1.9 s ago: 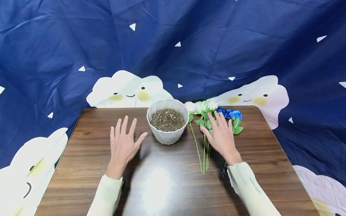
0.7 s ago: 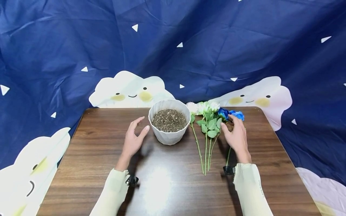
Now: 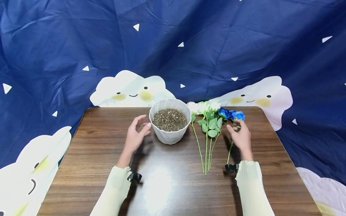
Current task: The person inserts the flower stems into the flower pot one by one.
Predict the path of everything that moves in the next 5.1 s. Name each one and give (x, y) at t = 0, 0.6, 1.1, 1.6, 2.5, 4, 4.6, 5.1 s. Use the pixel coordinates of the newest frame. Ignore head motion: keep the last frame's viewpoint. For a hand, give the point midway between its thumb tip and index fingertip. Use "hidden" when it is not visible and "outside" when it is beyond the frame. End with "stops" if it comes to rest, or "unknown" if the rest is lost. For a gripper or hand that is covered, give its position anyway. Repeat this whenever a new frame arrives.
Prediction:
light blue rose: (237, 126) (237, 127) (237, 127) (236, 128) (235, 127) (236, 115) (235, 111) (234, 107)
right hand: (235, 122) (241, 126) (239, 131) (239, 132) (238, 129) (239, 116) (238, 112) (238, 108)

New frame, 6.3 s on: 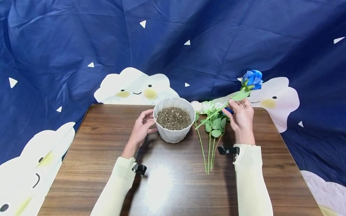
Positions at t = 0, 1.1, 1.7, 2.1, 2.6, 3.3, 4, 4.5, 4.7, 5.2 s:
light blue rose: (237, 97) (226, 94) (215, 94) (211, 92) (206, 90) (201, 84) (196, 82) (193, 83) (192, 83) (189, 85)
right hand: (237, 100) (226, 95) (215, 95) (211, 93) (206, 90) (202, 84) (197, 83) (194, 84) (193, 84) (190, 85)

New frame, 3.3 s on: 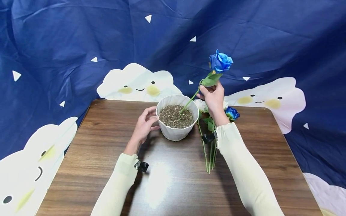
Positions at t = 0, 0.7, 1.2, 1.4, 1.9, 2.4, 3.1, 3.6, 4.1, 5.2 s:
light blue rose: (205, 83) (200, 80) (197, 80) (196, 81) (192, 82) (191, 84) (183, 85) (179, 89) (179, 88) (166, 81)
right hand: (207, 82) (201, 81) (198, 82) (197, 82) (194, 83) (192, 85) (186, 91) (182, 95) (183, 94) (188, 93)

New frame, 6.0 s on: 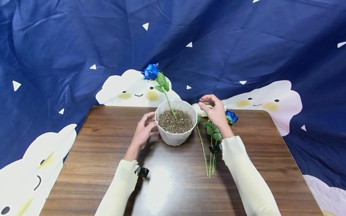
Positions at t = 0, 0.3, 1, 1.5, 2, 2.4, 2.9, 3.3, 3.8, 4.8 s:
pale green rose: (211, 127) (211, 127) (211, 127) (211, 127) (211, 127) (211, 126) (212, 125) (214, 121) (216, 116) (222, 106)
right hand: (204, 102) (208, 104) (216, 107) (218, 116) (217, 123) (214, 125) (215, 124) (218, 118) (221, 114) (227, 103)

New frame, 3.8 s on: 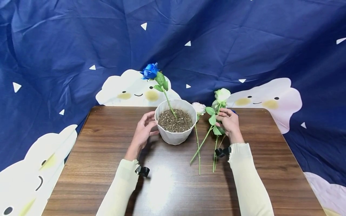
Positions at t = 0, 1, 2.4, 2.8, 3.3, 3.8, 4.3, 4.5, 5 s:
pale green rose: (216, 115) (221, 104) (226, 89) (222, 87) (213, 86) (205, 86) (199, 86) (196, 86) (186, 85)
right hand: (221, 113) (227, 102) (232, 90) (228, 87) (219, 85) (210, 86) (203, 88) (200, 88) (192, 88)

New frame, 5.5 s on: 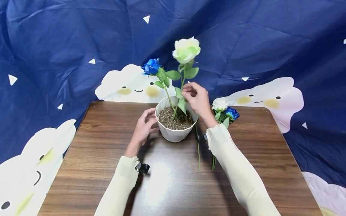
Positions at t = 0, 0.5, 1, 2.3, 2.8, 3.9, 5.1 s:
pale green rose: (182, 82) (180, 81) (176, 82) (170, 83) (174, 81) (174, 78) (174, 78)
right hand: (187, 90) (183, 91) (178, 93) (173, 96) (177, 95) (206, 90) (206, 116)

